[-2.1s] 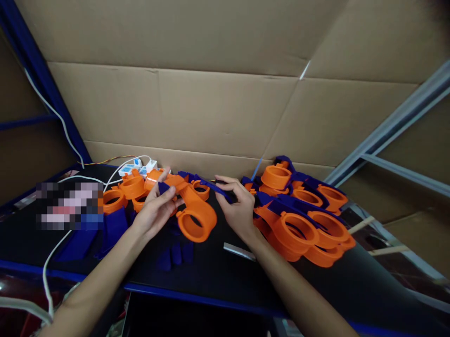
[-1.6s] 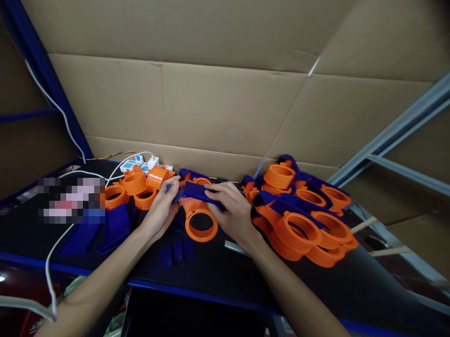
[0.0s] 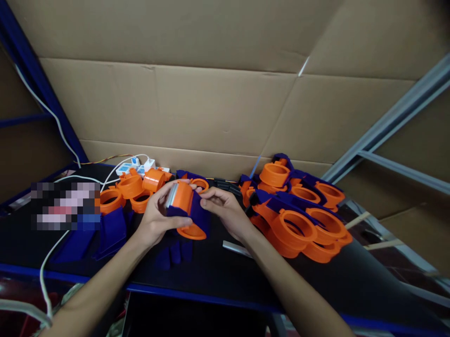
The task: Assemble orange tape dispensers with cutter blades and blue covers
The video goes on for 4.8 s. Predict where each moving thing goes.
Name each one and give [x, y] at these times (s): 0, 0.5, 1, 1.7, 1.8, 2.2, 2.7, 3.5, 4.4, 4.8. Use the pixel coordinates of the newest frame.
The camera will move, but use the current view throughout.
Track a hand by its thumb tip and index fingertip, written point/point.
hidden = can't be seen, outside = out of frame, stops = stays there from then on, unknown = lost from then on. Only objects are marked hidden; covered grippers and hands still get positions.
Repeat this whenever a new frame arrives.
orange tape dispenser body: [186, 210] [206, 196] [212, 188] [199, 175] [199, 178] stops
long blue cover: [197, 209] [205, 175] [212, 171] [189, 167] stops
orange tape dispenser body: [155, 180] [155, 180] [155, 180] [155, 180] [155, 180] [155, 180] [150, 182] [174, 187] [163, 209] [165, 218]
left hand: [193, 218]/[185, 183] [181, 188]/[179, 176] [174, 186]/[178, 181] [180, 191]/[185, 191] [181, 191]/[187, 192] [193, 200]/[200, 205] [204, 217]/[211, 223] [161, 179]/[168, 170] [156, 175]/[160, 182] [172, 181]/[172, 186]
right hand: [200, 199]/[199, 197] [217, 187]/[216, 177] [222, 178]/[220, 172] [202, 165]/[199, 161] [197, 168]/[199, 162] [190, 173]/[181, 168] [157, 175]/[141, 174] [182, 210]/[191, 198] [211, 209]/[210, 206] [232, 244]/[230, 248]

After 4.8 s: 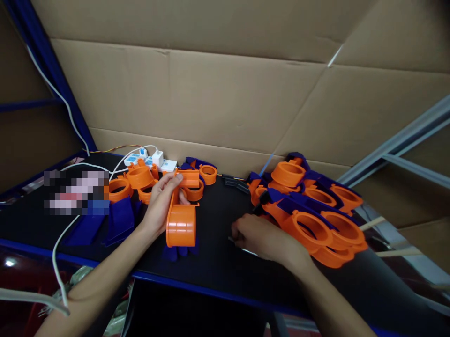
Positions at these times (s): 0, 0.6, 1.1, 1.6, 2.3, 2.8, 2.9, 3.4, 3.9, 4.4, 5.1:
orange tape dispenser body: [181, 212] [184, 216] [193, 227] [196, 233] [196, 225] [205, 224] [207, 229] [206, 225] [178, 215] [180, 215] [189, 216]
metal cutter blade: hidden [228, 238] [224, 195] [204, 191] [203, 185] [200, 183] [204, 186] [201, 182] hidden hidden hidden
black plastic strip: hidden hidden hidden hidden [225, 186] [218, 186] [211, 190] [201, 186] [174, 176] [174, 175] [181, 173]
left hand: [184, 174]/[183, 179] [190, 178]/[191, 182] [205, 193]/[201, 190] [209, 198]/[206, 197] [201, 189]/[197, 193] [203, 189]/[197, 190] [206, 193]/[200, 191] [205, 193]/[201, 188] [173, 170]/[179, 181] [172, 169]/[180, 179] [177, 169]/[185, 179]
right hand: [240, 242]/[237, 245] [231, 238]/[231, 239] [229, 197]/[224, 195] [211, 186]/[206, 183] [226, 193]/[220, 188] [214, 189]/[214, 180] [212, 191]/[217, 186] [210, 194]/[209, 188] [199, 208]/[192, 207] [191, 222]/[185, 216] [211, 197]/[207, 183]

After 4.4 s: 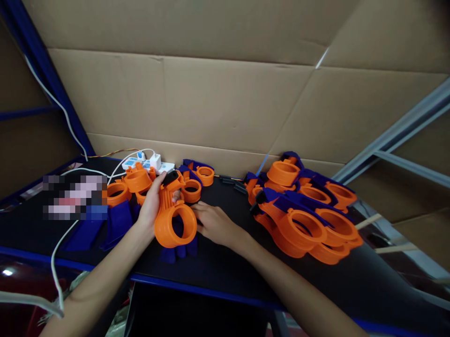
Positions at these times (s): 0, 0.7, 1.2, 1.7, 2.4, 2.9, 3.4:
orange tape dispenser body: [174, 216] [184, 217] [189, 230] [184, 236] [184, 239] [190, 242] [204, 246]
black plastic strip: [170, 178] [177, 175] [189, 190] [187, 194] [188, 194] [189, 196] [194, 192]
small blue clip: hidden [203, 190] [203, 193] [198, 199] [198, 200] [201, 200] [206, 196]
left hand: [168, 171]/[175, 181] [172, 171]/[181, 181] [195, 187]/[194, 191] [195, 202]/[192, 199] [196, 202]/[196, 197] [200, 204]/[198, 196] [183, 200]/[197, 189]
right hand: [189, 223]/[182, 217] [207, 198]/[202, 184] [204, 202]/[202, 184] [203, 207]/[199, 192] [204, 207]/[199, 193] [205, 209]/[208, 210] [209, 205]/[211, 202]

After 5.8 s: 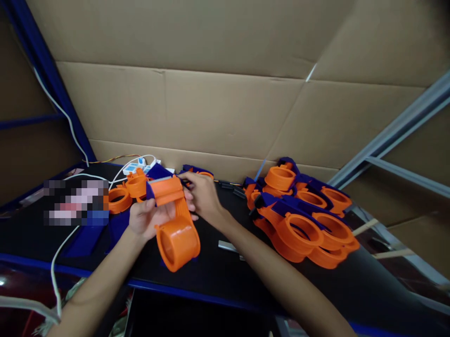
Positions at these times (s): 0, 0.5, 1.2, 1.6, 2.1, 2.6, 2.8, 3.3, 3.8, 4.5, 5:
orange tape dispenser body: [175, 227] [193, 211] [190, 211] [191, 211] [186, 210] [194, 203] [194, 206] [195, 206] [230, 195] [220, 188] [213, 204]
long blue cover: [160, 174] [196, 185] [185, 186] [186, 187] [188, 192] [205, 206] [205, 208] [197, 196] [229, 180] [218, 171] [217, 187]
metal cutter blade: [162, 179] hidden hidden hidden hidden [183, 204] [182, 205] [170, 186] hidden hidden hidden
small blue clip: [150, 190] [174, 180] hidden hidden hidden hidden hidden hidden hidden hidden hidden
left hand: [154, 193]/[178, 178] [176, 178]/[185, 177] [183, 187]/[175, 175] [186, 193]/[174, 175] [185, 192]/[176, 175] [205, 225]/[192, 190] [205, 227]/[194, 189] [188, 199]/[177, 182] [183, 189]/[176, 173] [197, 205]/[204, 198] [202, 215]/[205, 206]
right hand: [183, 180]/[181, 177] [211, 192]/[204, 186] [207, 195]/[202, 192] [207, 196]/[204, 197] [201, 205]/[199, 196] [204, 197]/[206, 192] [204, 198]/[207, 195] [200, 200]/[197, 189] [237, 188]/[235, 184] [230, 182]/[230, 179] [220, 196]/[225, 196]

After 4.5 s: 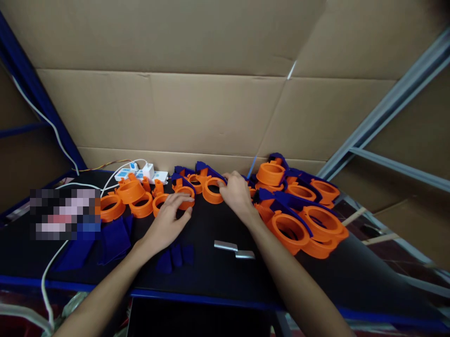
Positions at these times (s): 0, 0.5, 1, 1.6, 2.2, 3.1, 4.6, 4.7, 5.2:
orange tape dispenser body: [212, 188] [207, 204] stops
long blue cover: [210, 171] [211, 186] stops
orange tape dispenser body: [160, 201] [160, 201] [160, 201] [163, 200] [197, 193] [177, 219] [187, 253] [187, 254] [182, 244]
metal cutter blade: [225, 245] [225, 245] [225, 245] [225, 245] [225, 245] [225, 245] [197, 207] [197, 210] [192, 200]
left hand: [190, 207]/[196, 199] [196, 216]/[199, 207] [198, 220]/[203, 209] [168, 207]/[172, 199] [193, 222]/[212, 216] [171, 185]/[173, 185] [203, 217]/[204, 211] [204, 219]/[204, 214] [193, 202]/[199, 201]
right hand: [223, 181]/[223, 178] [214, 196]/[219, 195] [226, 193]/[223, 182] [223, 184]/[216, 172] [196, 192]/[200, 174] [222, 245]/[219, 233] [201, 211]/[204, 211] [198, 212]/[201, 212] [228, 198]/[225, 183]

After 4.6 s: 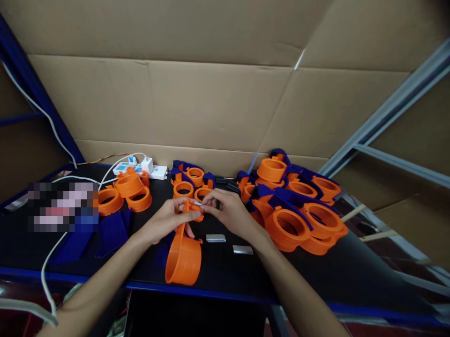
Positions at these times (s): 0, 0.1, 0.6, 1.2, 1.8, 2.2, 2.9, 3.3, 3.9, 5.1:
orange tape dispenser body: [184, 249] [184, 251] [179, 240] [179, 240] [192, 238] [194, 241] [165, 217] [166, 221] [178, 241] [184, 245]
metal cutter blade: [196, 202] [196, 205] [191, 195] [189, 195] [182, 192] [185, 193] hidden hidden [186, 193] [188, 196]
black plastic strip: hidden hidden hidden [228, 184] [197, 195] [193, 198] [163, 181] [169, 183] [188, 198] [187, 202]
small blue clip: hidden hidden hidden hidden hidden hidden [189, 247] [197, 218] [200, 201] [199, 205]
left hand: [202, 212]/[203, 206] [203, 214]/[203, 209] [192, 197]/[198, 196] [192, 198]/[197, 196] [196, 201]/[195, 196] [196, 202]/[196, 196] [163, 179]/[171, 181] [167, 181]/[174, 187] [190, 197]/[189, 198] [196, 205]/[193, 202]
right hand: [200, 207]/[203, 206] [197, 207]/[200, 207] [228, 193]/[225, 178] [222, 191]/[223, 186] [197, 198]/[191, 192] [196, 198]/[190, 192] [189, 267]/[179, 240] [196, 229]/[188, 210] [199, 203]/[199, 193] [195, 217]/[202, 202]

